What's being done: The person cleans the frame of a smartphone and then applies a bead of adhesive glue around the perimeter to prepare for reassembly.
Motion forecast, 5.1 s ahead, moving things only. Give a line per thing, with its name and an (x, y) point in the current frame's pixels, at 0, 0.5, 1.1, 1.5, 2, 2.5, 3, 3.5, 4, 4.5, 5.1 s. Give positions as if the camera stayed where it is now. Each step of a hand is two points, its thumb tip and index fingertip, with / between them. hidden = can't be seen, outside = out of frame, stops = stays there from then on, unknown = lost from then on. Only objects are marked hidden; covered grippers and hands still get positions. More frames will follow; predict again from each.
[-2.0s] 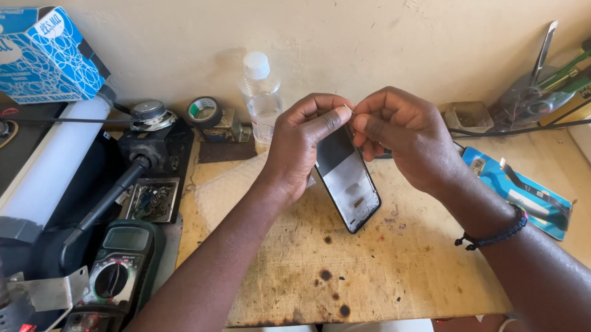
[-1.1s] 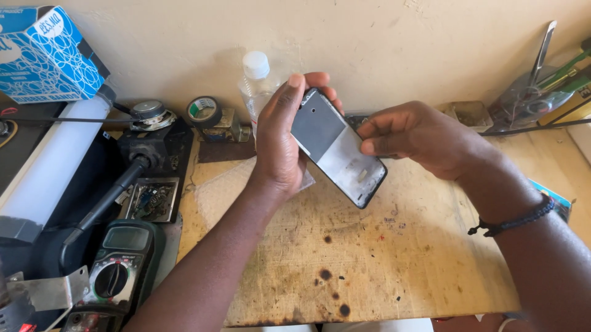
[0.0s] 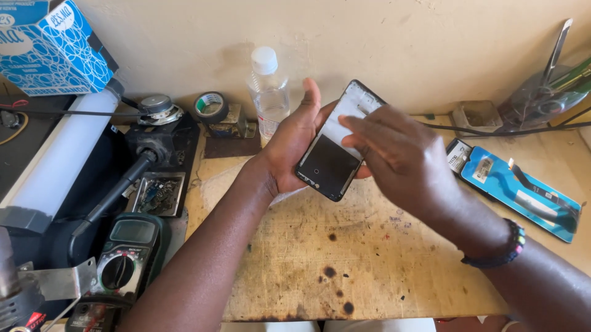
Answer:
smartphone frame: (341, 140) (337, 151) (331, 150) (332, 149) (332, 148) (332, 147) (331, 146) (334, 146) stops
thin metal needle tool: hidden (318, 166) (312, 184) (311, 184) (308, 183) (310, 176) hidden hidden hidden hidden hidden
left hand: (309, 79)/(369, 108) (307, 81)/(371, 123) (302, 81)/(362, 121) (301, 82)/(360, 118) (298, 81)/(365, 122) (299, 82)/(362, 114) (299, 80)/(363, 121) (302, 80)/(359, 112) stops
right hand: (354, 138)/(341, 122) (333, 163)/(328, 166) (320, 176)/(319, 182) (320, 178)/(316, 182) (319, 178)/(317, 182) (323, 170)/(320, 175) (324, 175)/(317, 177) (323, 163)/(324, 168) (327, 179)/(319, 183) (327, 166)/(323, 171) (328, 159)/(326, 162)

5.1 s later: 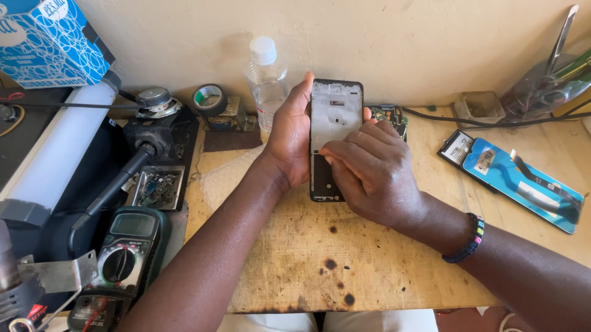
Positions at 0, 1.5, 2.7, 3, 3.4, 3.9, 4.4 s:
smartphone frame: (337, 138) (331, 136) (358, 159) (358, 160) (348, 154) (346, 152) (349, 157)
left hand: (310, 73)/(364, 103) (306, 68)/(361, 98) (336, 93)/(386, 93) (336, 95)/(387, 93) (323, 87)/(371, 88) (322, 86)/(369, 85) (328, 91)/(376, 92)
right hand: (328, 150)/(326, 153) (399, 81)/(381, 67) (352, 117)/(351, 117) (349, 115)/(346, 120) (331, 143)/(337, 144) (329, 151)/(332, 152) (334, 139)/(336, 143)

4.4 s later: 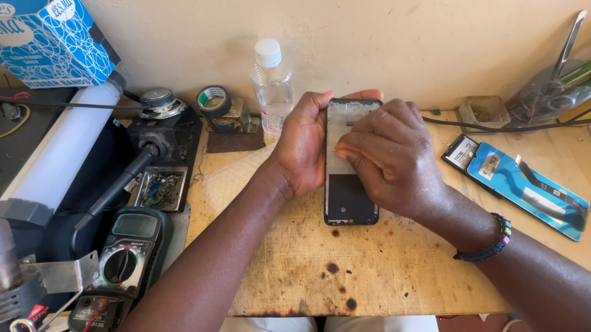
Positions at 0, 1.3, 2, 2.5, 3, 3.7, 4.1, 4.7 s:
smartphone frame: (353, 161) (368, 165) (364, 169) (358, 169) (353, 169) (347, 170) (344, 170) (341, 174)
thin metal needle tool: hidden hidden hidden (389, 87) (390, 89) (391, 92) (365, 109) (374, 99)
left hand: (332, 95)/(380, 96) (338, 105)/(389, 89) (338, 110)/(378, 102) (324, 80)/(378, 108) (315, 71)/(378, 107) (308, 64)/(364, 110) (309, 63)/(360, 110) (313, 62)/(364, 117)
right hand: (337, 143)/(340, 148) (386, 111)/(380, 119) (384, 115)/(377, 119) (404, 97)/(395, 89) (389, 91)/(384, 107) (369, 122)/(376, 71) (368, 112)/(362, 110) (380, 102)/(375, 93)

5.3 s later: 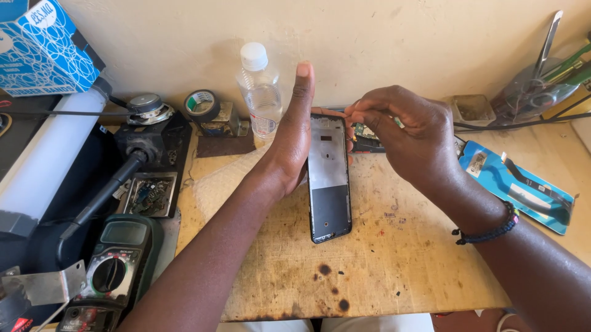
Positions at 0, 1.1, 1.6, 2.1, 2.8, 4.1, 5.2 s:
thin metal needle tool: (349, 113) (346, 118) (342, 112) (340, 112) (344, 115) (340, 112) (385, 72)
left hand: (300, 66)/(360, 128) (279, 68)/(348, 118) (278, 67)/(350, 101) (275, 68)/(345, 92) (274, 69)/(343, 109) (278, 70)/(346, 113) (282, 68)/(349, 101)
right hand: (357, 109)/(354, 113) (355, 114)/(349, 118) (354, 111)/(355, 109) (352, 111)/(353, 109) (352, 111)/(350, 112) (350, 111)/(352, 107) (375, 98)/(367, 92)

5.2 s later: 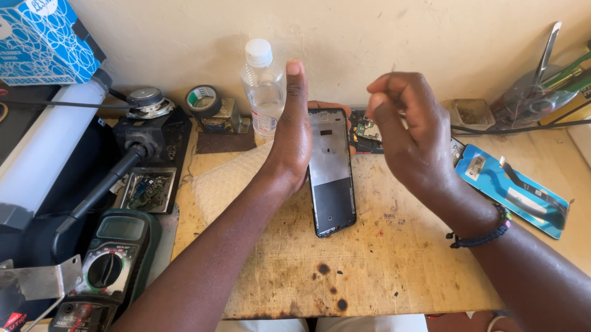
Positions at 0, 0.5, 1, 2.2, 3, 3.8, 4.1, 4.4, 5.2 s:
smartphone frame: (331, 172) (334, 177) (338, 181) (330, 171) (329, 169) (321, 165) stops
thin metal needle tool: (392, 73) (343, 113) (371, 89) (389, 81) (382, 77) (376, 80) (353, 117) (348, 132) (336, 166)
left hand: (288, 66)/(354, 102) (294, 72)/(342, 111) (304, 73)/(354, 116) (282, 63)/(351, 102) (277, 59)/(351, 98) (271, 56)/(334, 101) (284, 57)/(328, 103) (285, 60)/(329, 102) (284, 58)/(323, 111)
right hand: (380, 98)/(372, 93) (353, 118)/(354, 122) (366, 114)/(368, 125) (380, 110)/(374, 115) (372, 105)/(361, 104) (364, 107)/(364, 101) (352, 139)/(353, 133) (335, 172)/(338, 169) (339, 172)/(335, 172)

